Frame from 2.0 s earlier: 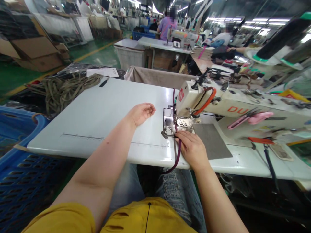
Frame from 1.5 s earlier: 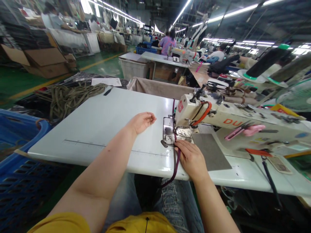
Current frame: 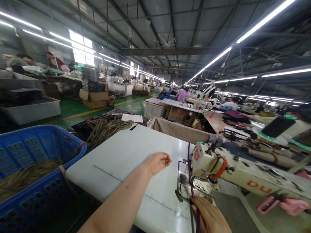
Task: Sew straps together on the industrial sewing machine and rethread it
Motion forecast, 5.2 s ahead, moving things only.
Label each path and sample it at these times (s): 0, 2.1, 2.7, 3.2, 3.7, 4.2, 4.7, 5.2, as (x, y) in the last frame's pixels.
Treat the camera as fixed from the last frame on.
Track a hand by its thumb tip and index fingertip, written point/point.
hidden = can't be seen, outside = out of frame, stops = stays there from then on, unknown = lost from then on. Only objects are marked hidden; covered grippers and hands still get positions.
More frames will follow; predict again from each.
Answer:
olive green strap: (133, 127) (134, 124) (136, 123) (134, 140) (128, 194) (117, 172) (119, 173) (140, 184)
left hand: (168, 157)/(167, 156) (143, 127)/(140, 123) (153, 139)/(155, 127) unknown

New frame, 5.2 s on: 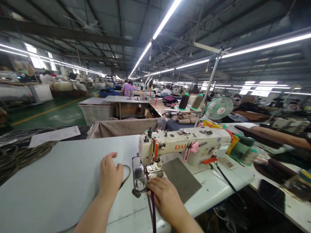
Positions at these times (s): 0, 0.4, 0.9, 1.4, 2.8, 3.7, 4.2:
olive green strap: (73, 227) (79, 222) (63, 230) outside stops

